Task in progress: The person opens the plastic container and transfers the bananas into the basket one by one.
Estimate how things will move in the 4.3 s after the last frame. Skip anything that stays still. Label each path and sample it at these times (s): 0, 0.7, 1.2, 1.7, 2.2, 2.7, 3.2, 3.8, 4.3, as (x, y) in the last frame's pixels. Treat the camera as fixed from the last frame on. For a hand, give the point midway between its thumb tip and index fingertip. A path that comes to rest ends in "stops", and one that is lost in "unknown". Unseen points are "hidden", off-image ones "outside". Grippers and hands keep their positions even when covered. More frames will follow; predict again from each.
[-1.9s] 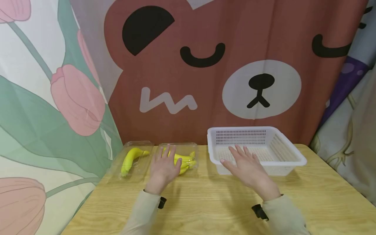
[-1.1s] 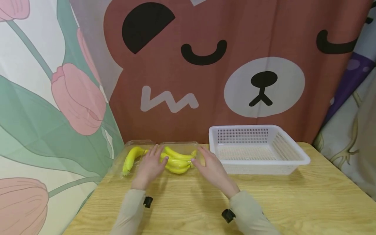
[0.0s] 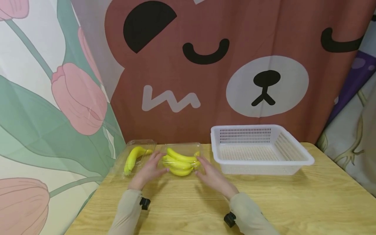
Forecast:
right hand: (197, 164) (197, 166) (197, 165) (198, 165) (198, 156) (204, 150) (202, 144) (192, 155) (186, 162)

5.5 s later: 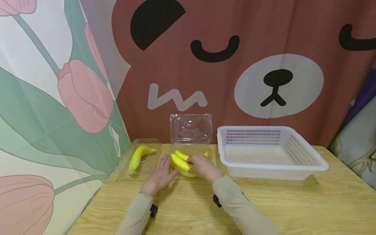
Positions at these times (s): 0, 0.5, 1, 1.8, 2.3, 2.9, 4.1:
pair of yellow bananas: (189, 162) (190, 160) (189, 155) (192, 148) (202, 146) (222, 143) (263, 146)
right hand: (188, 169) (190, 162) (191, 154) (196, 147) (207, 146) (227, 143) (267, 146)

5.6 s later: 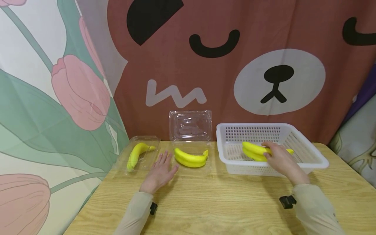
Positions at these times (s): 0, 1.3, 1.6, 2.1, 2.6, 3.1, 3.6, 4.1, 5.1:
pair of yellow bananas: (264, 152) (258, 159) stops
right hand: (264, 149) (253, 147) (240, 147) (218, 147) (198, 147) (192, 152) (194, 159) stops

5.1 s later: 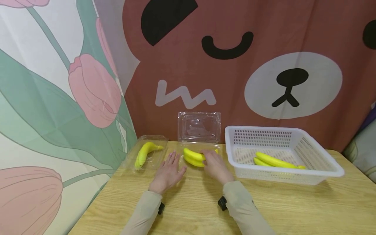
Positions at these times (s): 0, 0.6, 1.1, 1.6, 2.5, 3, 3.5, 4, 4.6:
pair of yellow bananas: (199, 159) (199, 148) (199, 147) (206, 146) (244, 143) (261, 148) (271, 153) (271, 156) (271, 156)
right hand: (204, 158) (204, 148) (204, 146) (211, 145) (250, 144) (267, 148) (279, 153) (278, 156) (277, 157)

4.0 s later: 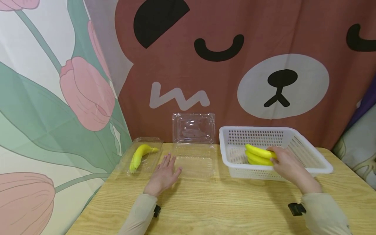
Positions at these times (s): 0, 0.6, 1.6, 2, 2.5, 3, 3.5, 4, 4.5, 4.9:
right hand: (271, 155) (270, 156) (267, 153) (261, 153) (244, 151) (218, 153) (194, 155) (175, 158) (164, 162) (161, 167)

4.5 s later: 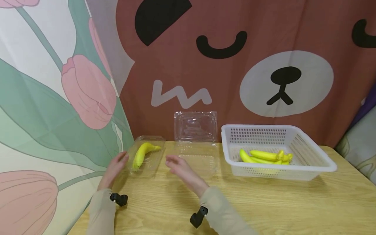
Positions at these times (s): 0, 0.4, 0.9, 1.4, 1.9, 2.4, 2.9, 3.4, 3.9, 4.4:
clear plastic box of bananas: (145, 155) (150, 155) (151, 155) (148, 156) (151, 145) (162, 140) (172, 140) (185, 140) (199, 141) (209, 141)
left hand: (128, 154) (134, 154) (134, 154) (132, 156) (134, 147) (144, 141) (155, 141) (168, 142) (182, 142) (194, 142)
right hand: (167, 160) (163, 166) (161, 170) (160, 171) (167, 157) (179, 144) (192, 143) (206, 142) (223, 142) (234, 143)

